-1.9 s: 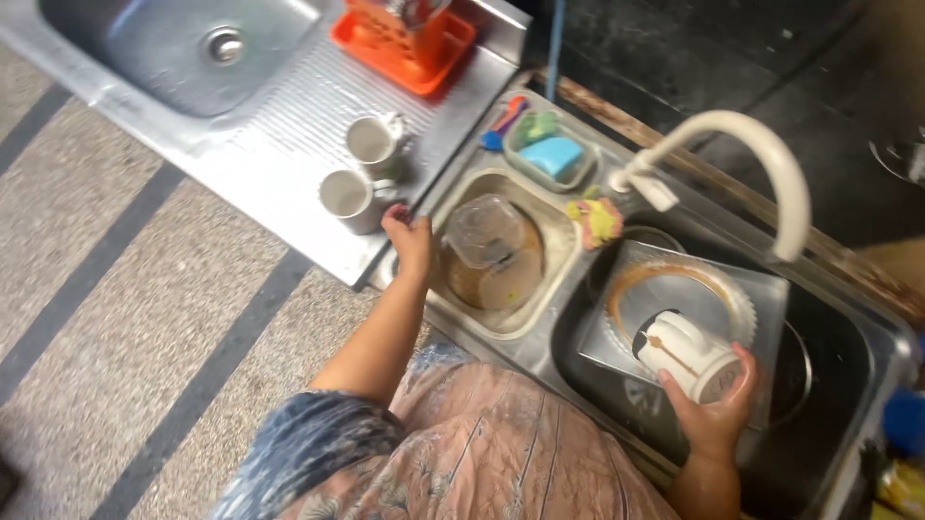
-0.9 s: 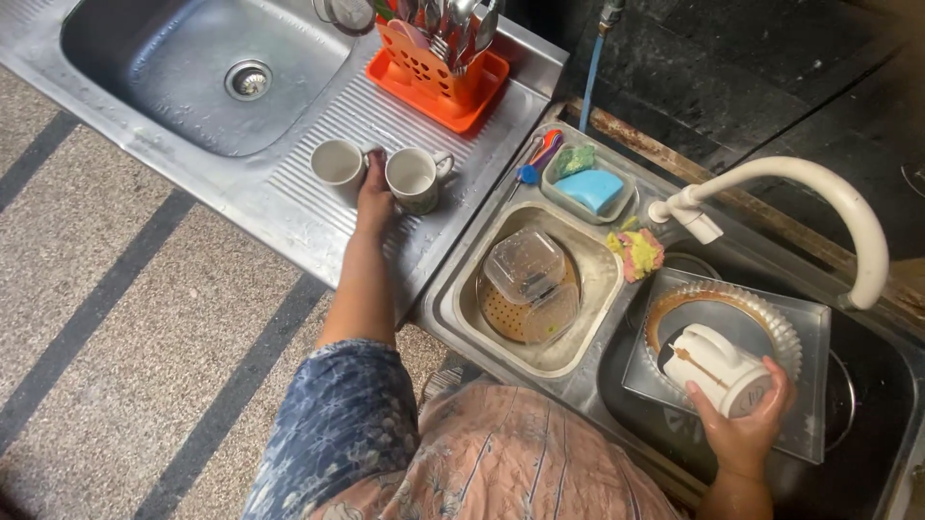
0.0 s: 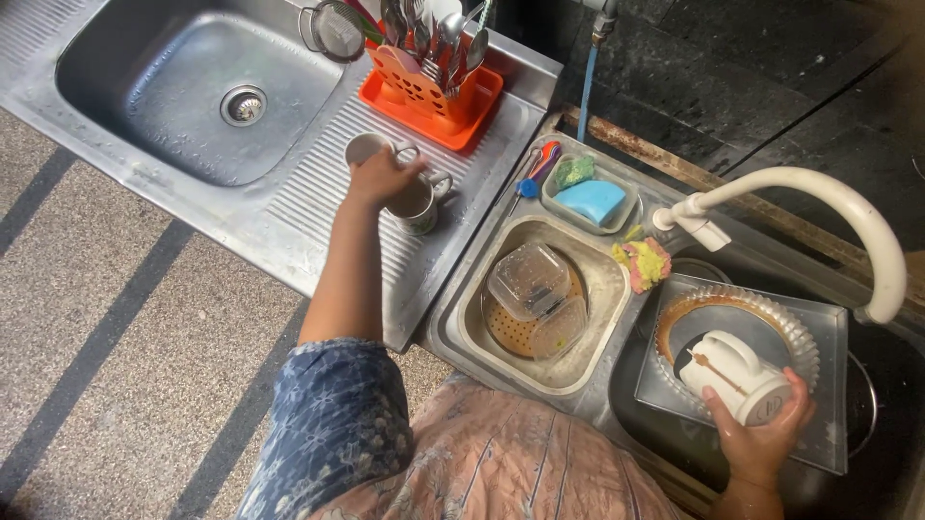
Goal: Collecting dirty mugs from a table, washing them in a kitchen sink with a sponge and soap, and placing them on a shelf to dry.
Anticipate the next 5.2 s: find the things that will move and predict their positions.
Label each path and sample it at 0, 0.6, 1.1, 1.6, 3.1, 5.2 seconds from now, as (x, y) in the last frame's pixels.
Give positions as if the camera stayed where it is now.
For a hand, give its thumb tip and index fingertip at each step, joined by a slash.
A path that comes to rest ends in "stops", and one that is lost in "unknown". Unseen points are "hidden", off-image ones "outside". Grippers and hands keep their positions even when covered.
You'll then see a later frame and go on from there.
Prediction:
large embossed cream mug with dark rim: (734, 378) (736, 381) (739, 376) (739, 388) (889, 466) hidden
white mug with colourful print: (370, 155) (370, 155) (370, 155) (424, 156) (696, 296) outside
plain white mug: (415, 205) (404, 216) (377, 206) (385, 198) (628, 304) outside
left hand: (416, 155)/(396, 153) (417, 201)/(424, 183) (461, 213)/(414, 199) (446, 185)/(431, 190) (653, 359)/(658, 343) outside
right hand: (707, 393)/(782, 373) (708, 395)/(786, 373) (712, 391)/(788, 369) (716, 402)/(795, 377) (849, 482)/(906, 442) unknown

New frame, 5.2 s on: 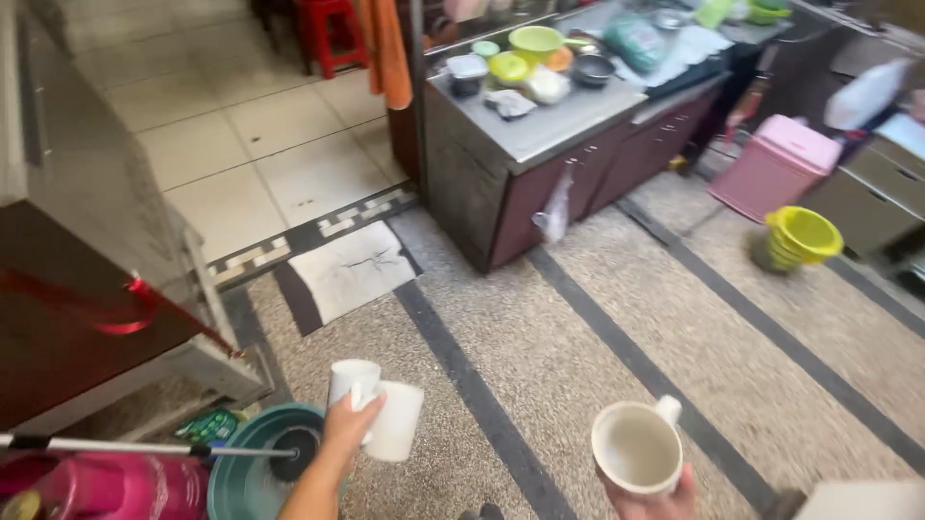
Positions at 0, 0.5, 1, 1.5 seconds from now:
large embossed cream mug with dark rim: hidden (515, 243) (440, 96) (350, 72)
white mug with colourful print: (353, 387) (267, 365) (230, 255) (229, 181)
plain white mug: (393, 420) (316, 372) (277, 264) (267, 199)
left hand: (383, 399)/(380, 396) (294, 365)/(289, 365) (255, 253)/(252, 256) (255, 182)/(246, 193)

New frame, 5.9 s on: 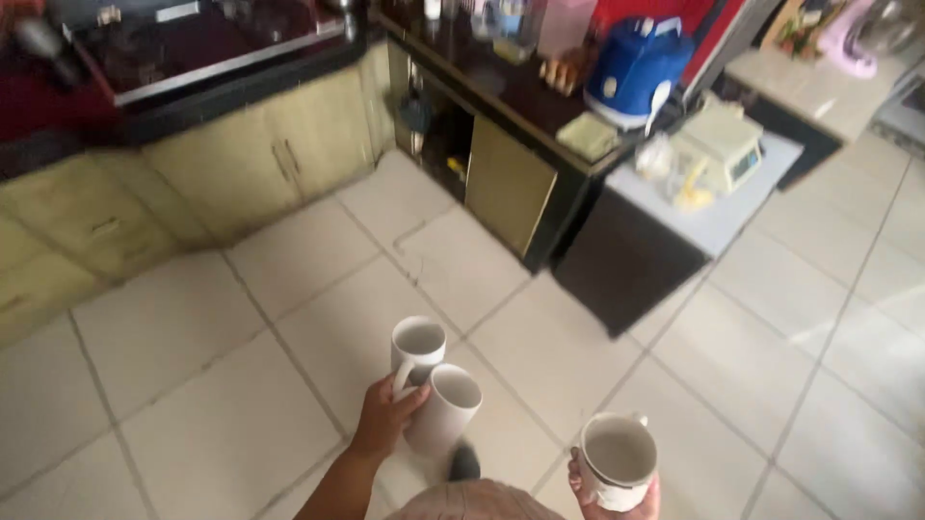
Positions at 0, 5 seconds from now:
large embossed cream mug with dark rim: (617, 459) outside
right hand: (650, 430)/(607, 402) outside

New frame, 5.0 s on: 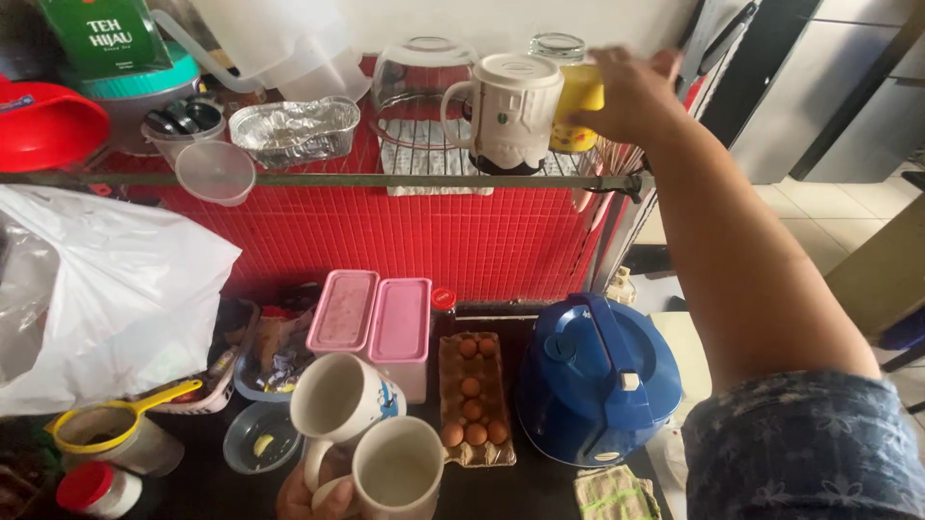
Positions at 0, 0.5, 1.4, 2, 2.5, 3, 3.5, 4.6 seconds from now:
white mug with colourful print: hidden (369, 365) (376, 123) (371, 99) (378, 106) (386, 107) stops
plain white mug: hidden (455, 428) (613, 424) (646, 417) (634, 415) (629, 416) (625, 417) (606, 439)
small aluminium foil tray: (295, 130) (295, 130) (295, 130) (295, 130) (295, 130) (295, 130) (305, 97) (306, 312)
right hand: (568, 119)/(592, 55) (490, 478)/(455, 380) (605, 487)/(589, 383) (629, 475)/(619, 381) (627, 465)/(614, 377) unknown

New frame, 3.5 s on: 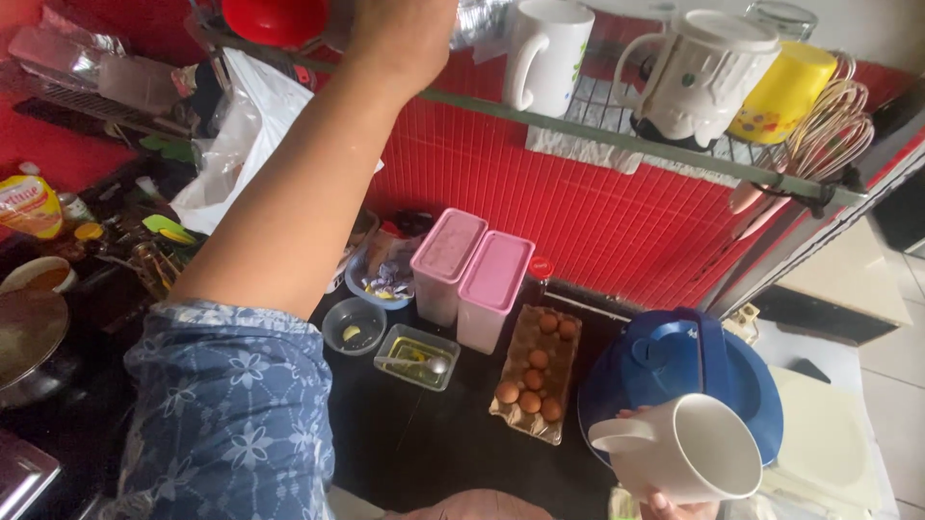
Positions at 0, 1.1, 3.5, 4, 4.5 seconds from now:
plain white mug: (685, 452) (655, 462) (456, 46) hidden hidden
small aluminium foil tray: (474, 20) (410, 237) hidden hidden hidden
left hand: (440, 27)/(436, 22) (423, 266)/(424, 262) (476, 31)/outside unknown
right hand: outside/(680, 449) (611, 499)/(635, 423) (576, 413)/(574, 371) (581, 451)/(590, 415) outside

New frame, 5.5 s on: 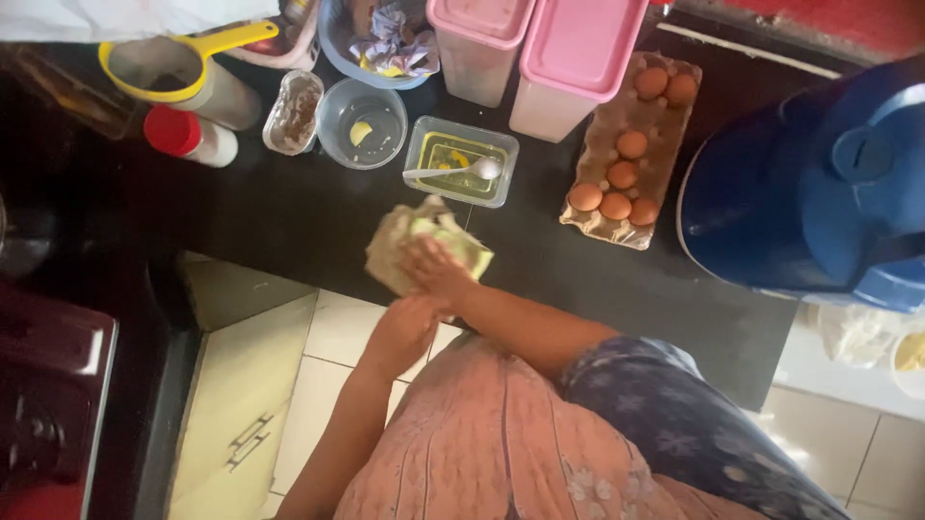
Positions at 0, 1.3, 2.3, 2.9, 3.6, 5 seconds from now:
green patterned wiping cloth: (423, 248) (780, 384) hidden hidden hidden hidden
left hand: (435, 323)/(445, 307) (717, 508)/(749, 471) outside outside outside outside
right hand: (418, 298)/(403, 261) (774, 493)/(775, 493) outside outside outside outside

